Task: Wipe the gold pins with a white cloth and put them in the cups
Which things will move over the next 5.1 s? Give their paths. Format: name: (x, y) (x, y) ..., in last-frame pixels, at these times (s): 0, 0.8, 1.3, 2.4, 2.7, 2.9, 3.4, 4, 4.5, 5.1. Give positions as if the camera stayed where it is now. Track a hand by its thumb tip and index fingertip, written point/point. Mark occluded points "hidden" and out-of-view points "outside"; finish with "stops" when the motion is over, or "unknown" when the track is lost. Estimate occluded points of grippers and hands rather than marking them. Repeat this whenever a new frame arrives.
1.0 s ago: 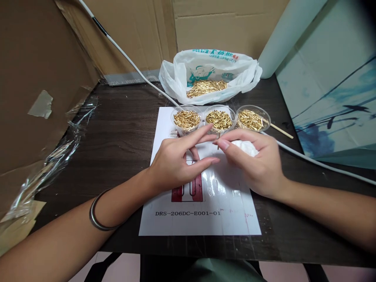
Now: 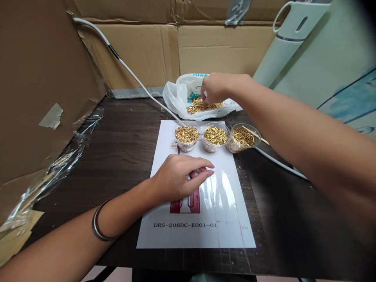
crumpled white cloth: (199, 96) (188, 116) (199, 72) (189, 119) (192, 114) (192, 114) (221, 139) (225, 125) (222, 126) (227, 118)
gold pin: hidden hidden hidden hidden (187, 129) (184, 126) (203, 154) hidden hidden hidden
left hand: (211, 174)/(212, 169) (209, 170)/(210, 169) (208, 170)/(209, 169) (209, 170)/(210, 170) (208, 171)/(210, 169) (208, 170)/(210, 169) (210, 160)/(208, 165) (207, 163)/(213, 158) (205, 163)/(203, 171) (207, 163)/(205, 168)

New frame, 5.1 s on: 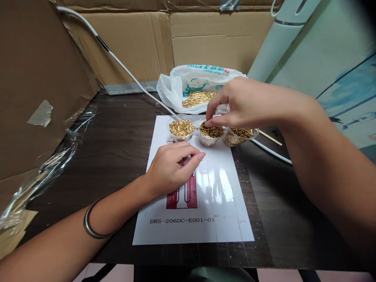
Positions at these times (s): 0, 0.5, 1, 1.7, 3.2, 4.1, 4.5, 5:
crumpled white cloth: (223, 109) (226, 106) (225, 109) (236, 164) (226, 154) (225, 155) (224, 156) (219, 166)
small gold pin piece: hidden (207, 123) (206, 124) (212, 159) (209, 152) (207, 154) (207, 154) hidden
left hand: (203, 157)/(200, 162) (201, 159)/(204, 158) (200, 158)/(209, 156) (202, 155)/(204, 152) stops
right hand: (213, 124)/(212, 122) (211, 124)/(212, 122) (215, 121)/(209, 123) (216, 167)/(215, 168) (210, 148)/(211, 160) (208, 151)/(210, 161) (207, 152)/(210, 162) (211, 151)/(206, 162)

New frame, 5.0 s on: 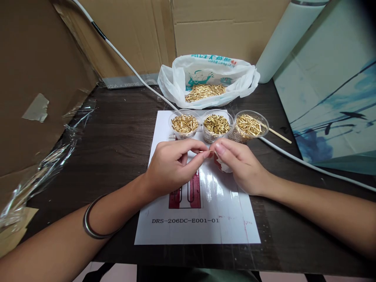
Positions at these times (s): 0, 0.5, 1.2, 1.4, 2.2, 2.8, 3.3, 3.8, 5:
crumpled white cloth: (226, 165) (223, 161) (223, 156) (224, 157) (221, 166) (221, 160) (219, 162) (220, 159) (224, 155)
gold pin: (210, 151) (210, 154) (211, 157) (212, 158) (212, 160) (212, 157) (211, 157) (211, 158) (213, 152)
left hand: (208, 156)/(209, 152) (205, 159)/(205, 156) (208, 162)/(209, 159) (210, 163)/(210, 161) (211, 165)/(212, 165) (209, 162)/(210, 162) (209, 161)/(210, 162) (210, 163)/(212, 161) (208, 158)/(212, 153)
right hand: (216, 149)/(211, 160) (213, 171)/(207, 153) (217, 165)/(207, 159) (219, 165)/(217, 170) (220, 152)/(218, 172) (218, 157)/(217, 165) (219, 157)/(216, 166) (215, 159)/(217, 165) (219, 149)/(219, 159)

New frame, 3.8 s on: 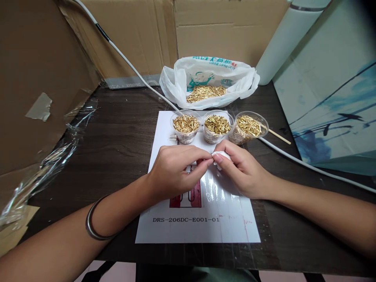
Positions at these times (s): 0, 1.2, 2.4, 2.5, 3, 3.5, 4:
left hand: (211, 162)/(212, 161) (209, 157)/(213, 152) (208, 159)/(212, 159) stops
right hand: (216, 158)/(218, 164) (220, 148)/(220, 159) (218, 152)/(218, 160) (217, 153)/(218, 161) (213, 155)/(216, 162) (217, 150)/(219, 161) (217, 152)/(219, 161)

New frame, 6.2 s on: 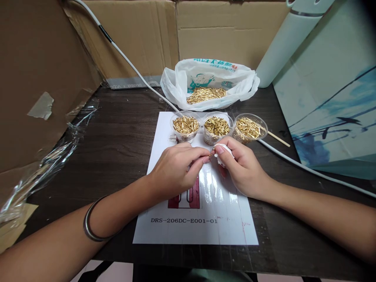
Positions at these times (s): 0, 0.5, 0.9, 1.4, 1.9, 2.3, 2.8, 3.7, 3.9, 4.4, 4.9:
crumpled white cloth: (223, 154) (223, 154) (222, 154) (223, 154) (222, 156) (219, 162) (219, 162) (217, 161) (217, 162) (217, 164) (217, 166)
left hand: (207, 160)/(211, 159) (206, 157)/(204, 162) (208, 159)/(202, 164) (209, 159)/(202, 162) (205, 158)/(202, 164) (207, 161)/(201, 170) (207, 161)/(199, 171) (196, 165)/(195, 169) (196, 165)/(195, 169) (202, 162)/(195, 169) (205, 164)/(195, 172)
right hand: (218, 149)/(216, 158) (220, 149)/(216, 156) (217, 151)/(217, 160) (218, 152)/(216, 160) (219, 150)/(219, 161) (217, 153)/(218, 164) (217, 154)/(217, 164) (213, 157)/(217, 167) stops

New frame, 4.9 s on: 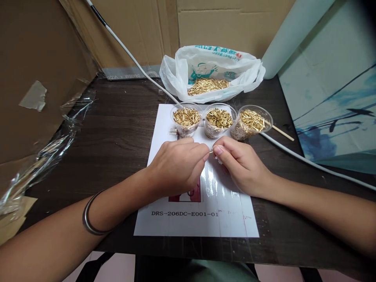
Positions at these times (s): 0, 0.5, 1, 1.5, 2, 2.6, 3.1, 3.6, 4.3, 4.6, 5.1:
left hand: (206, 157)/(196, 165) (209, 154)/(199, 167) (209, 156)/(201, 169) (206, 153)/(204, 166) (207, 153)/(204, 167) (204, 154)/(201, 166) (206, 154)/(201, 166) (209, 154)/(203, 166) (209, 152)/(212, 162) (208, 153)/(212, 162) (207, 153)/(209, 164)

